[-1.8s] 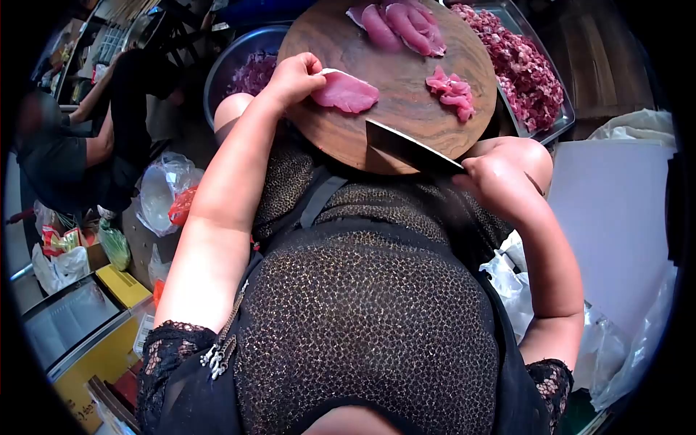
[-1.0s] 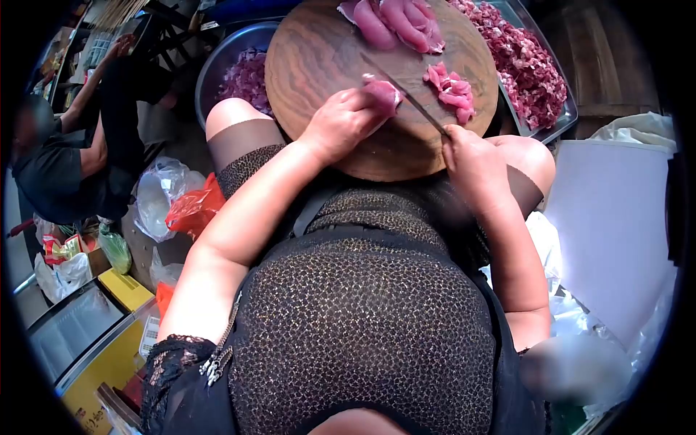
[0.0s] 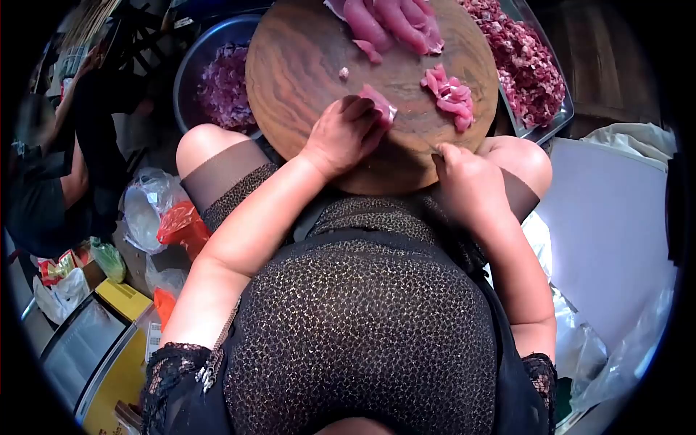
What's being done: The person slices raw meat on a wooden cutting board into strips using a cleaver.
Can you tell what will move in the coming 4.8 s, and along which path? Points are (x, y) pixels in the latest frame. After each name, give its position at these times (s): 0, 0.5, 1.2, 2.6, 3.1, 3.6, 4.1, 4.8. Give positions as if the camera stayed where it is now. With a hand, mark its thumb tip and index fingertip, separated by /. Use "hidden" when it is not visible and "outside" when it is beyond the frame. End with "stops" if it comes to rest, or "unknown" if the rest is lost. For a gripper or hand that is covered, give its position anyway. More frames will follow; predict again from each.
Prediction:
steel cleaver: (400, 127) (372, 75) (376, 115) (350, 125) (358, 140) (345, 134) (333, 108) (328, 113)
raw pink meat slice: (375, 109) (369, 113) (365, 122) (359, 136) (350, 139) (342, 145) (333, 147) (332, 152)
left hand: (378, 129)/(385, 113) (377, 136)/(382, 118) (369, 141)/(374, 124) (358, 150)/(361, 137) (352, 152)/(359, 135) (340, 162)/(351, 151) (329, 160)/(336, 149) (314, 155)/(315, 143)
right hand: (445, 160)/(447, 159) (423, 125)/(425, 125) (424, 159)/(434, 161) (396, 164)/(409, 164) (407, 182)/(420, 183) (394, 176)/(408, 173) (377, 154)/(390, 151) (377, 161)/(391, 156)

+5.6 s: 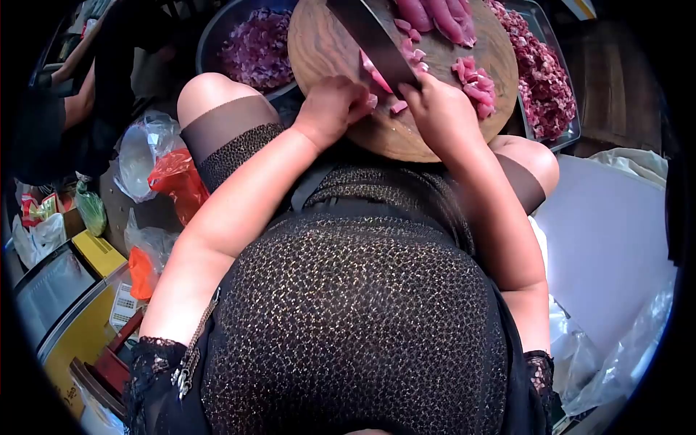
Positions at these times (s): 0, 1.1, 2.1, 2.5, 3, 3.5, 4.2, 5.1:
steel cleaver: (373, 41) (380, 97) (337, 56) (445, 70) (524, 52) (489, 63) (449, 72) (420, 65)
raw pink meat slice: hidden hidden hidden hidden (459, 4) (397, 10) (365, 64) (367, 63)
left hand: (367, 109)/(360, 97) (365, 112)/(373, 102) (365, 126)/(367, 118) (401, 66)/(390, 19) (459, 14)/outside (402, 6)/outside (368, 45)/(357, 21) (342, 46)/(348, 35)
right hand: (406, 88)/(414, 86) (424, 144)/(430, 146) (378, 109)/(378, 108) (460, 118)/(461, 120) (518, 83)/(510, 86) (491, 109)/(484, 109) (458, 115)/(462, 115) (456, 116)/(460, 107)

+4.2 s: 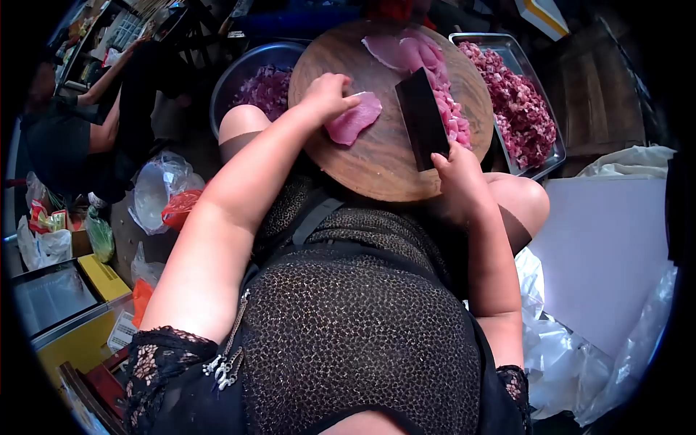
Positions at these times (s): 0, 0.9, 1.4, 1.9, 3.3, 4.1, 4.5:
steel cleaver: (422, 117) (394, 114) (351, 103) (433, 157) (372, 104) (367, 109) (393, 129)
raw pink meat slice: (353, 117) (355, 117) (351, 122) (355, 116) (379, 113) (377, 119) (373, 127)
left hand: (355, 100)/(346, 79) (333, 103)/(338, 92) (325, 95)/(330, 85) (330, 98)/(330, 92) (381, 131)/(388, 112) (380, 138)/(387, 120) (372, 145)/(373, 122)
right hand: (433, 154)/(437, 154) (426, 154)/(429, 146) (395, 130)/(400, 133) (473, 197)/(478, 203) (405, 134)/(412, 138) (402, 141)/(405, 140) (423, 152)/(426, 152)

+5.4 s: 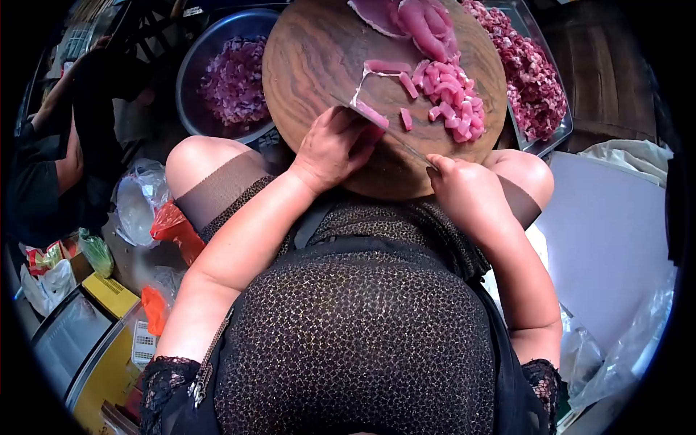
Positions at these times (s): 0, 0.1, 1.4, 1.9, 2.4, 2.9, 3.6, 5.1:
steel cleaver: (385, 132) (358, 115) (371, 145) (310, 39) (365, 142) (317, 116) (355, 146) (315, 79)
raw pink meat slice: (369, 126) (366, 124) (355, 135) (358, 133) (357, 132) (346, 130) (353, 137) (348, 155)
left hand: (370, 145)/(372, 121) (370, 143)/(374, 124) (356, 154)/(357, 138) (354, 155)/(358, 136) (358, 150)/(363, 136) (353, 158)/(359, 141) (350, 159)/(358, 142) (340, 164)/(347, 152)
right hand: (434, 170)/(434, 165) (408, 152)/(412, 152) (424, 182)/(425, 173) (347, 73)/(355, 75) (417, 186)/(418, 173) (379, 150)/(386, 151) (405, 179)/(412, 179) (358, 126)/(366, 120)

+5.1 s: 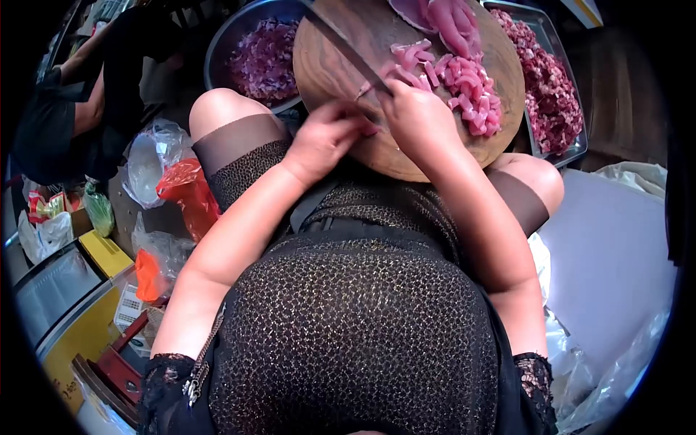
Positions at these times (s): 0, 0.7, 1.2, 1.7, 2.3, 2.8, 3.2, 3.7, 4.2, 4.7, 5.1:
steel cleaver: (345, 49) (318, 81) (504, 74) (530, 70) (464, 89) (387, 102) (382, 101) (468, 134) (472, 132) (416, 77) (391, 39)
raw pink meat slice: hidden hidden hidden (441, 11) (384, 94) (365, 104) (367, 108) (386, 86) (396, 103) (408, 86) (404, 96)
left hand: (357, 134)/(365, 123) (368, 144)/(369, 132) (445, 56)/(462, 52) (432, 7)/outside (373, 72)/(370, 64) (342, 73)/(343, 68) (344, 72)/(340, 68) (390, 51)/(387, 48) (356, 136)/(361, 126) (412, 105)/(419, 92) (410, 102)/(415, 89)
right hand: (379, 96)/(388, 94) (357, 114)/(367, 113) (503, 118)/(495, 128) (520, 99)/(514, 108) (477, 132)/(473, 137) (428, 154)/(440, 159) (420, 149)/(435, 158) (488, 194)/(492, 205) (485, 190)/(484, 198) (459, 136)/(465, 141) (437, 83)/(438, 87)

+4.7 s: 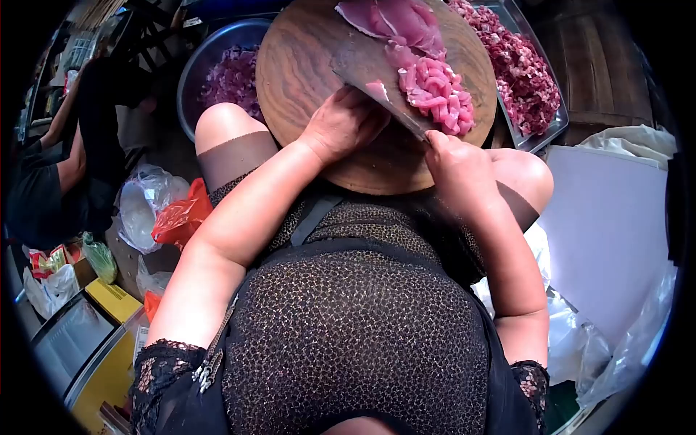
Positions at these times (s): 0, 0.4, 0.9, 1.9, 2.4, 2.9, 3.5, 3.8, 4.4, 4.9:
steel cleaver: (378, 92) (348, 57) (385, 109) (360, 60) (345, 87) (345, 114) (330, 115) (358, 108) (345, 72) (350, 138)
raw pink meat slice: (373, 101) (370, 113) (373, 108) (376, 122) (368, 127) (359, 123) (350, 123) (350, 134) (342, 142) (346, 146)
left hand: (380, 120)/(384, 106) (377, 118)/(380, 104) (376, 128)/(381, 105) (375, 136)/(380, 114) (373, 138)/(377, 119) (362, 144)/(367, 126) (351, 150)/(362, 137) (342, 153)/(352, 143) (323, 145)/(330, 128) (340, 153)/(352, 147)
right hand: (430, 145)/(438, 149) (401, 94)/(403, 97) (434, 150)/(440, 148) (396, 105)/(401, 101) (392, 127)/(401, 128) (391, 146)/(400, 149) (390, 150)/(391, 152) (402, 154)/(412, 154) (383, 124)/(388, 120) (392, 182)/(404, 182)

